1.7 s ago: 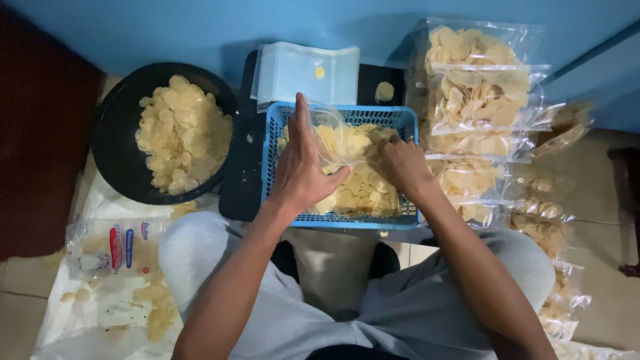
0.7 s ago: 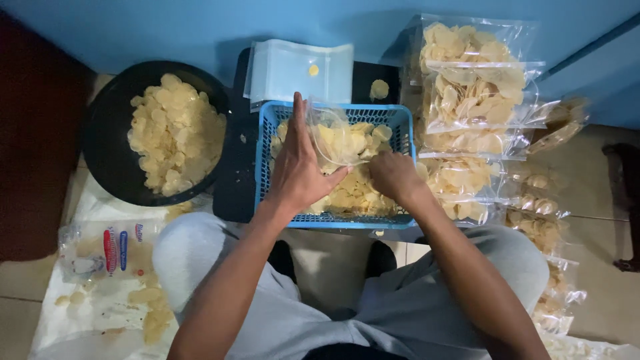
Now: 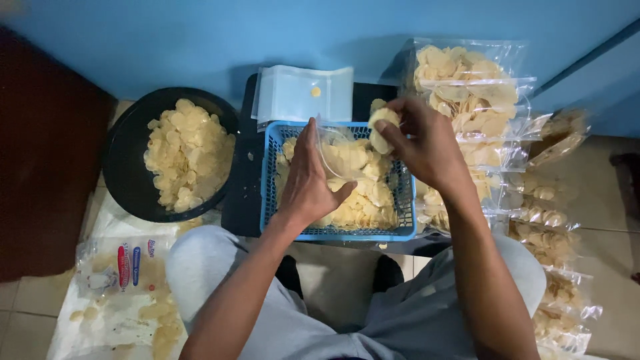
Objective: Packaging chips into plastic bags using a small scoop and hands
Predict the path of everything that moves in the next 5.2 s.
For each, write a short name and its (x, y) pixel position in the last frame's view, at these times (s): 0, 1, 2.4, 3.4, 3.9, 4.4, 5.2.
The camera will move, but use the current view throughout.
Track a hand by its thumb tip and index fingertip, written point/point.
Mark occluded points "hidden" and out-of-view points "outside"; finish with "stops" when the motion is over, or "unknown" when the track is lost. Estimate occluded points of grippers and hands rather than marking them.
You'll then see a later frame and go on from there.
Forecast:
clear plastic bag: (338, 153) (335, 155) (307, 145) (320, 151) (325, 153) (332, 154) (333, 155)
small bunch of yellow chips: hidden hidden hidden hidden hidden (375, 111) (340, 121)
left hand: (355, 183)/(314, 118) (359, 182)/(316, 121) (320, 176)/(292, 102) (331, 176)/(306, 107) (333, 178)/(310, 110) (334, 185)/(316, 109) (337, 185)/(320, 114)
right hand: (378, 125)/(385, 113) (356, 148)/(351, 147) (327, 214)/(323, 207) (347, 177)/(358, 156) (358, 160)/(371, 156) (373, 118)/(389, 125) (345, 121)/(352, 122)

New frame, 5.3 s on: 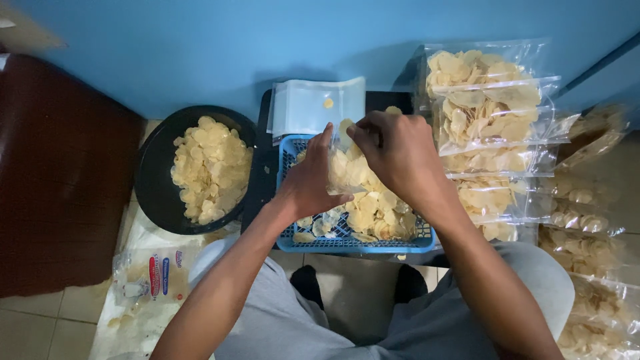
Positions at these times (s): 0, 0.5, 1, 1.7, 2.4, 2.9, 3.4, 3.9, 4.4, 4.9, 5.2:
small bunch of yellow chips: hidden hidden hidden hidden hidden (380, 162) (366, 132) (357, 139) hidden hidden hidden
right hand: (356, 131)/(359, 134) (358, 136)/(367, 137) (361, 139)/(353, 134) (401, 169)/(414, 172) (389, 190)/(391, 184) (378, 175)/(384, 174) (361, 151)/(372, 151) (366, 136)/(358, 136) (356, 145)/(352, 136) (357, 141)/(346, 123) (394, 157)/(393, 156)

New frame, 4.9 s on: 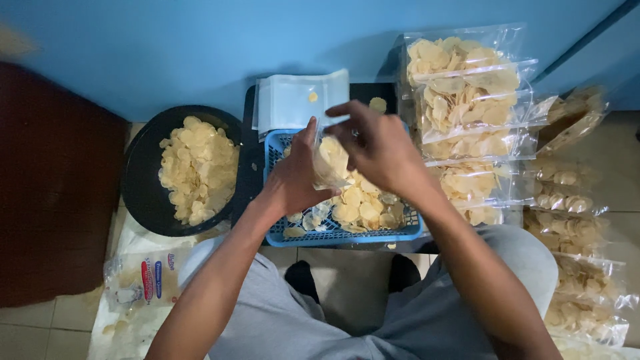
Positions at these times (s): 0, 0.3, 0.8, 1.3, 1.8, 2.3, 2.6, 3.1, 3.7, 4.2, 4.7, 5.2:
clear plastic bag: (331, 159) (330, 156) (327, 157) (329, 157) (333, 157) (334, 159) (326, 149) (290, 129) (305, 138) (310, 141) (321, 147) (327, 153)
small bunch of yellow chips: hidden hidden hidden (366, 134) (331, 130) hidden hidden hidden hidden hidden hidden hidden
small bunch of yellow chips: hidden hidden hidden hidden hidden hidden hidden hidden hidden hidden (374, 136) (351, 123)
left hand: (338, 189)/(315, 116) (341, 185)/(314, 114) (334, 185)/(312, 116) (336, 184)/(312, 117) (338, 188)/(314, 115) (337, 188)/(315, 116) (340, 180)/(307, 110) (325, 160)/(266, 101) (333, 168)/(280, 101) (333, 172)/(286, 104) (334, 175)/(297, 108) (336, 181)/(307, 113)
right hand: (340, 132)/(328, 114) (381, 148)/(380, 147) (376, 167)/(380, 164) (372, 136)/(373, 130) (346, 126)/(349, 129) (347, 134)/(343, 128) (388, 134)/(393, 136) (385, 157)/(390, 154) (370, 176)/(369, 177) (372, 183)/(375, 177) (376, 144)/(380, 135) (355, 116)/(347, 104)

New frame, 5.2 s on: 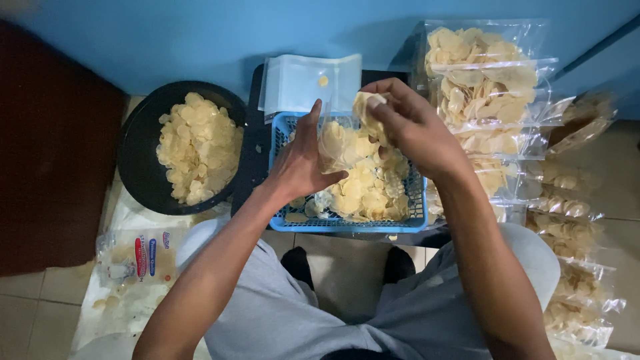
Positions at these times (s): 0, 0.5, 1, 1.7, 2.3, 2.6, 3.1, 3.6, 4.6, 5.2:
small bunch of yellow chips: (369, 112) (372, 115) (371, 113) (363, 115) (362, 102) (368, 106) (354, 111) hidden hidden hidden
right hand: (374, 105)/(365, 92) (359, 125)/(360, 106) (358, 122)/(356, 95) (373, 114)/(361, 97) (368, 99)/(375, 92) (358, 111)/(368, 95) (361, 105)/(366, 99) (351, 127)/(354, 130) (358, 129)/(362, 122) (355, 141)/(355, 137)

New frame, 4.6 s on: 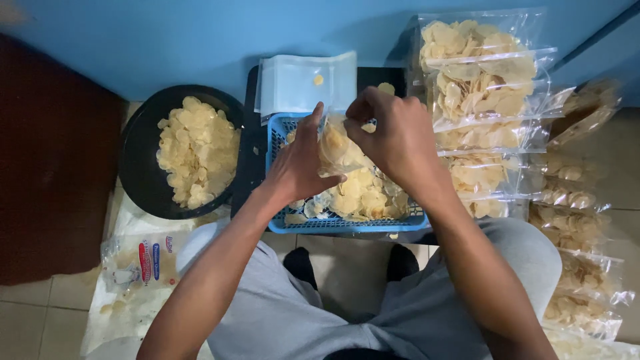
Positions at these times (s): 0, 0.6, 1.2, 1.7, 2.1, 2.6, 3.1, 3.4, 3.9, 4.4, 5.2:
clear plastic bag: (339, 146) (336, 147) (332, 142) (329, 138) (290, 114) (283, 111) (293, 115) (300, 120) (312, 122) (313, 124) (328, 135)
left hand: (341, 176)/(321, 101) (341, 176)/(322, 104) (343, 174)/(317, 101) (339, 160)/(298, 92) (325, 146)/(267, 83) (317, 141)/(260, 86) (326, 143)/(264, 80) (327, 147)/(274, 81) (330, 150)/(281, 82) (330, 151)/(284, 83) (336, 166)/(307, 96)
right hand: (351, 127)/(356, 119) (349, 139)/(349, 134) (335, 162)/(336, 151) (336, 147)/(324, 125) (372, 150)/(378, 148) (357, 154)/(362, 140) (356, 154)/(354, 145) (339, 161)/(351, 138) (370, 143)/(364, 134) (356, 157)/(354, 141) (356, 102)/(356, 86)

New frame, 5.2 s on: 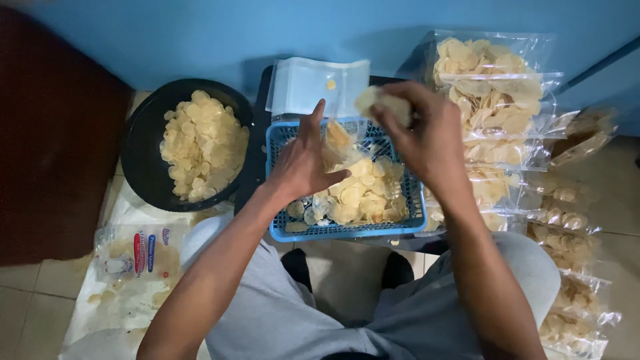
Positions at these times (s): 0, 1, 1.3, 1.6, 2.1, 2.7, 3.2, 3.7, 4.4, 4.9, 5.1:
left hand: (345, 171)/(323, 100) (346, 174)/(330, 104) (345, 177)/(326, 106) (348, 173)/(327, 103) (341, 165)/(313, 95) (340, 166)/(314, 96) (350, 169)/(321, 99) (352, 173)/(326, 102) (357, 178)/(327, 101) (353, 170)/(322, 96) (348, 171)/(320, 98)
right hand: (375, 110)/(376, 94) (369, 105)/(363, 84) (375, 97)/(362, 76) (381, 128)/(386, 104) (365, 176)/(365, 159) (359, 172)/(358, 169) (365, 107)/(380, 94) (358, 110)/(365, 111) (341, 150)/(346, 133) (368, 117)/(370, 120) (381, 172)/(382, 170)

